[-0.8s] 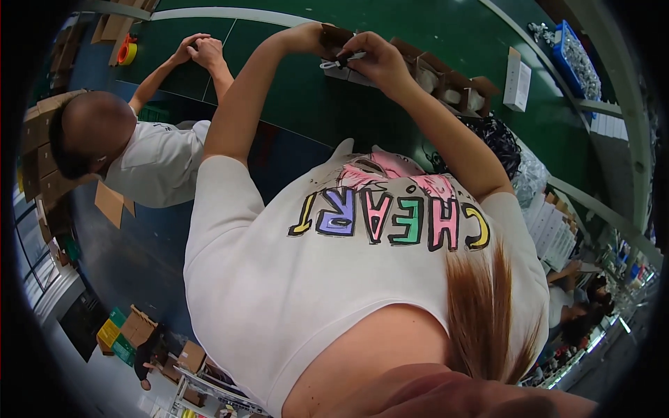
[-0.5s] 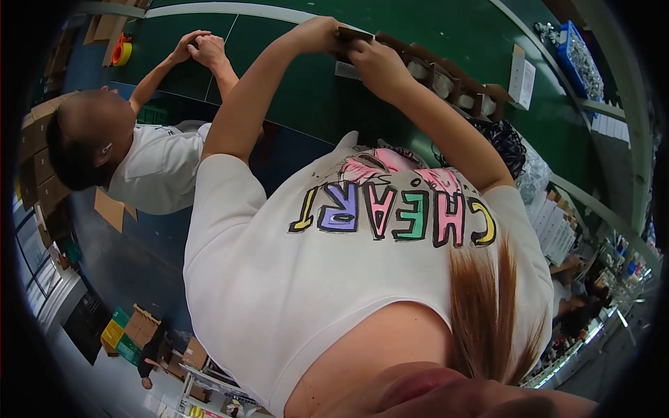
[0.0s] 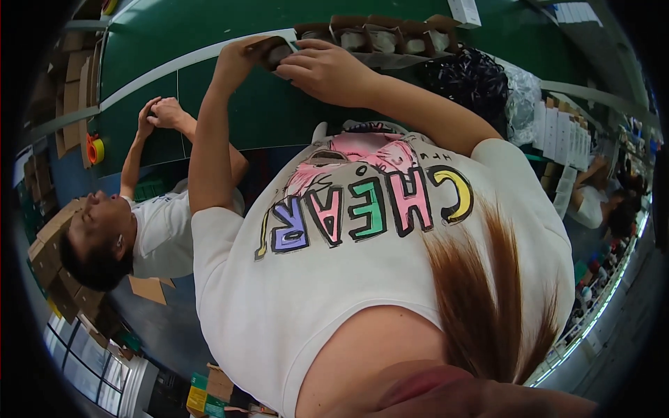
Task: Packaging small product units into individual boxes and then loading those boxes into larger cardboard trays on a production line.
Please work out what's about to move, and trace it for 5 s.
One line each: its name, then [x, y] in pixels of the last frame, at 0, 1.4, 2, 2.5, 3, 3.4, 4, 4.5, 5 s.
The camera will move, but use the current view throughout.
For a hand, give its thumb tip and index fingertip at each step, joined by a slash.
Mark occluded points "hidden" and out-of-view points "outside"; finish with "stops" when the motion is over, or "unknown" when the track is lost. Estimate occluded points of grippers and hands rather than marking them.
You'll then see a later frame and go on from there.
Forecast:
small white mini fan box: [274, 52] [137, 132] stops
black lanyard: hidden hidden [522, 32] [523, 55] [524, 78] [522, 86] [498, 105] [470, 136] [423, 119]
coiled white charging cable: hidden hidden hidden hidden hidden [488, 85] [504, 93] [464, 156] [436, 110]
left hand: [261, 53]/[269, 42] [628, 67]/[623, 59] [543, 33]/[532, 33] outside [511, 71]/[505, 73] [520, 88]/[511, 87] [498, 81]/[498, 74] [461, 118]/[450, 114] [417, 127]/[399, 125]
right hand: [304, 72]/[296, 67] [633, 162]/[633, 159] [633, 80]/[632, 73] [570, 78]/[561, 43] [517, 52]/[505, 50] [492, 83]/[493, 87] [511, 103]/[510, 86] [469, 107]/[471, 95] [432, 113]/[423, 104]

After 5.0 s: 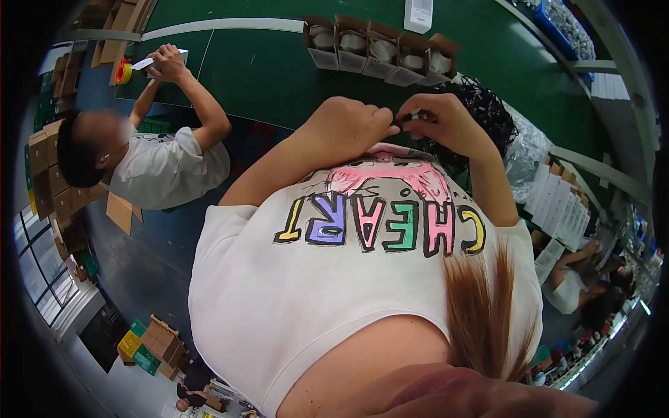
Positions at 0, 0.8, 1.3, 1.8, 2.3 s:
small white mini fan box: [321, 45] [321, 45] [329, 53] [333, 47] [231, 37]
black lanyard: [400, 120] [336, 52] hidden hidden hidden
coiled white charging cable: [417, 116] [324, 54] hidden hidden hidden
left hand: [391, 124]/[376, 120] [313, 24]/[303, 11] [330, 51]/[336, 46] [339, 42]/[344, 33] [216, 29]/[220, 24]
right hand: [412, 119]/[405, 107] [346, 61]/[345, 51] [345, 58]/[340, 55] [345, 69]/[340, 60] [515, 129]/[518, 121]

